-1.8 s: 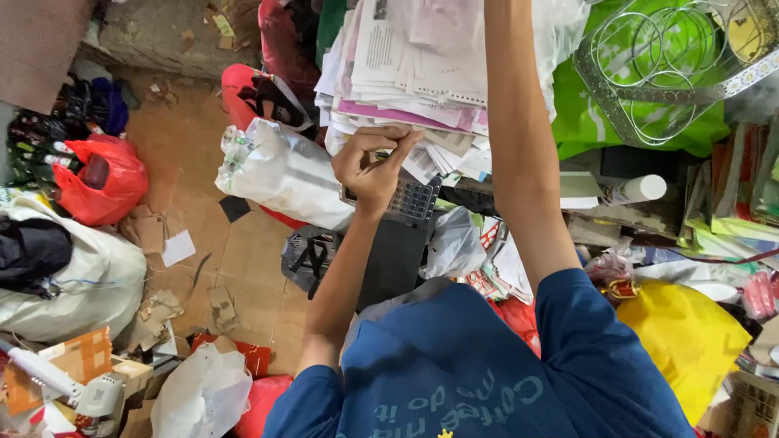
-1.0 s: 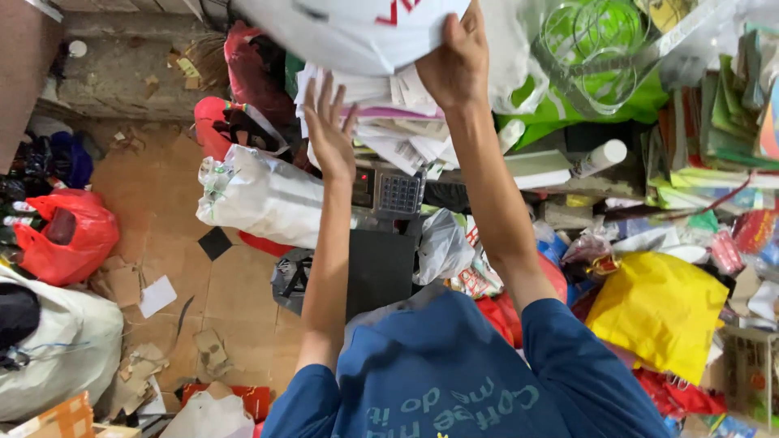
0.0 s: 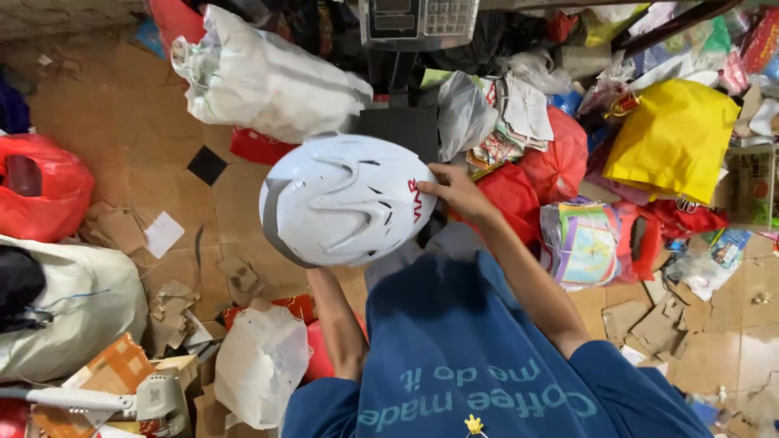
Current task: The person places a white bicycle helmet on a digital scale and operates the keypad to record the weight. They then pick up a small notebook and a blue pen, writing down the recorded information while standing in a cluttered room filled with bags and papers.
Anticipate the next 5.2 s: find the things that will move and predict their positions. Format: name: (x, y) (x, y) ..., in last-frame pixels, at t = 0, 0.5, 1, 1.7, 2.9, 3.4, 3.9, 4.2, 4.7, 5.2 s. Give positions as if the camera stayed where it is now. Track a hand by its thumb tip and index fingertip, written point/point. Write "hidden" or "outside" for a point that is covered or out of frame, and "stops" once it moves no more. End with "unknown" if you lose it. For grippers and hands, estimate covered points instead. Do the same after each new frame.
white helmet with red lettering: (348, 200) (380, 235) (448, 236) (403, 168) (419, 174) (437, 179) stops
left hand: (313, 253)/(309, 234) (335, 270)/(339, 258) (389, 233)/(403, 231) (393, 176)/(362, 170) (432, 203)/(408, 165) (449, 152)/(421, 117) (401, 85)/(383, 60) (397, 94)/(380, 68) (415, 94)/(388, 65) (417, 93)/(392, 66)
right hand: (418, 185)/(417, 184) (439, 211)/(441, 207) (435, 244)/(445, 244) (443, 176)/(434, 173) (438, 193)/(453, 167) (463, 166)/(479, 133) (498, 125)/(517, 87) (487, 125)/(508, 78) (483, 111)/(504, 65) (482, 97)/(502, 49)

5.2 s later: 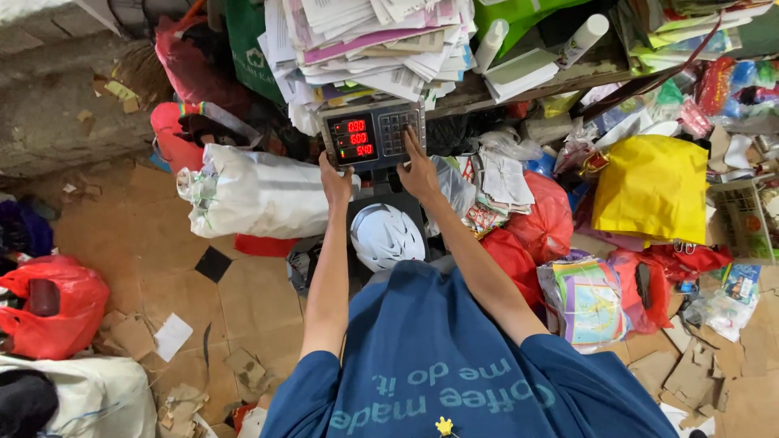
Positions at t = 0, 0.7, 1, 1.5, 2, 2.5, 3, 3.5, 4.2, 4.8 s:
left hand: (352, 169)/(327, 151) (359, 167)/(332, 157) (358, 165)/(331, 154) (356, 164)/(328, 154) (356, 164)/(328, 154) (356, 164)/(327, 153) (356, 165)/(317, 134) stops
right hand: (400, 168)/(406, 130) (383, 178)/(384, 141) (383, 178)/(389, 137) (392, 160)/(406, 119) (384, 173)/(395, 132) (388, 167)/(402, 129) (397, 154)/(407, 122) (383, 172)/(388, 140) (388, 165)/(400, 128) (376, 182)/(383, 142)

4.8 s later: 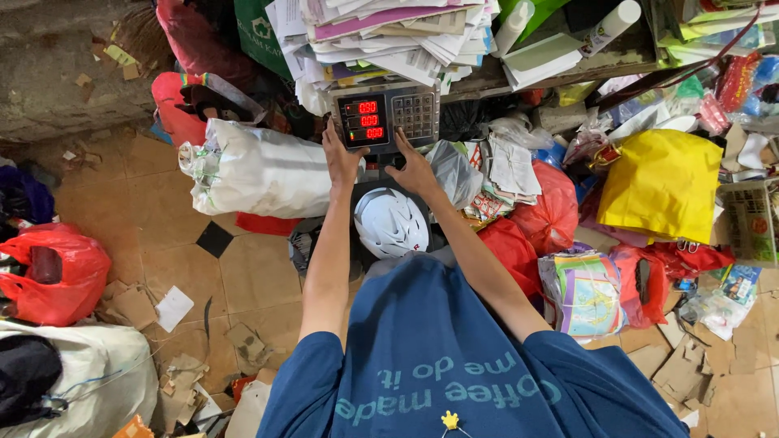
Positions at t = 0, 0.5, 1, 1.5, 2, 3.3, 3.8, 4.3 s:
right hand: (387, 170)/(396, 129) (393, 161)/(406, 119) (406, 143)/(426, 103) (408, 144)/(426, 104) (398, 166)/(400, 129) (413, 141)/(425, 99) (401, 161)/(409, 121) (400, 164)/(407, 125)

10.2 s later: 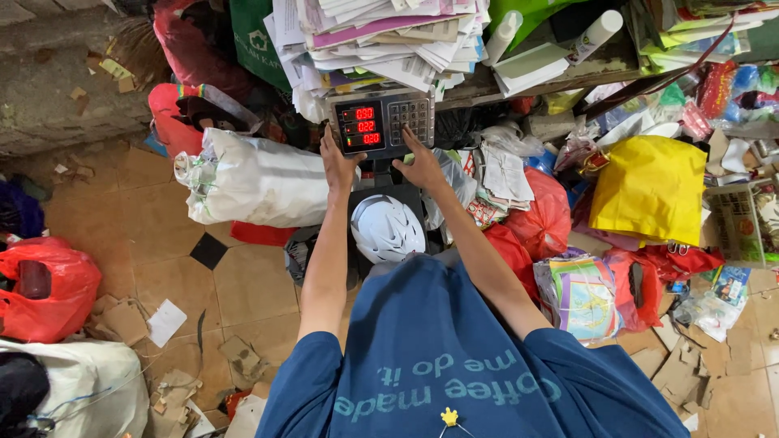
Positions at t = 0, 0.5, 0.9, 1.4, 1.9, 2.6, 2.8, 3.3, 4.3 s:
left hand: (367, 157)/(327, 123) (366, 158)/(327, 123) (365, 156)/(325, 123) (386, 206)/(360, 180) (379, 208)/(355, 190) (381, 197)/(356, 179) (376, 183)/(352, 162) (388, 154)/(330, 122) (391, 158)/(328, 126)
right hand: (394, 163)/(403, 128) (400, 165)/(408, 131) (405, 177)/(414, 145) (407, 210)/(417, 183) (397, 181)/(405, 145) (397, 187)/(405, 152) (394, 174)/(402, 135) (396, 166)/(405, 128) (398, 172)/(407, 134)

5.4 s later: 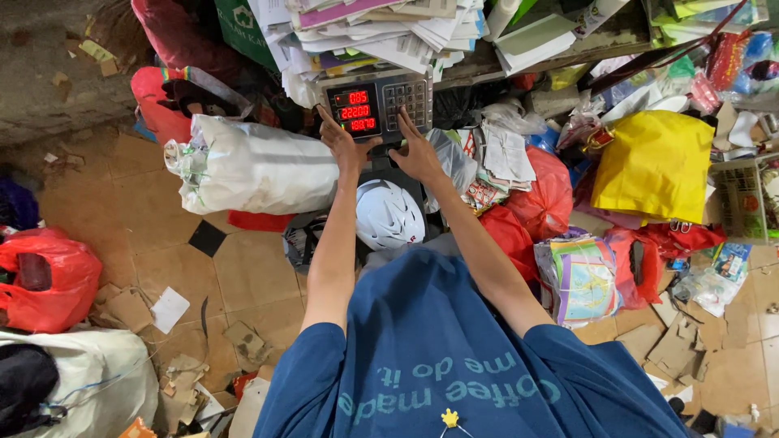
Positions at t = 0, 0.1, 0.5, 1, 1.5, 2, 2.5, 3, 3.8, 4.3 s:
right hand: (391, 154)/(399, 111) (391, 154)/(399, 111) (391, 156)/(398, 113) (392, 155)/(397, 114) (393, 149)/(406, 106) (381, 165)/(388, 122) (384, 162)/(391, 119) (387, 166)/(395, 124) (391, 158)/(400, 125) (394, 147)/(407, 107)

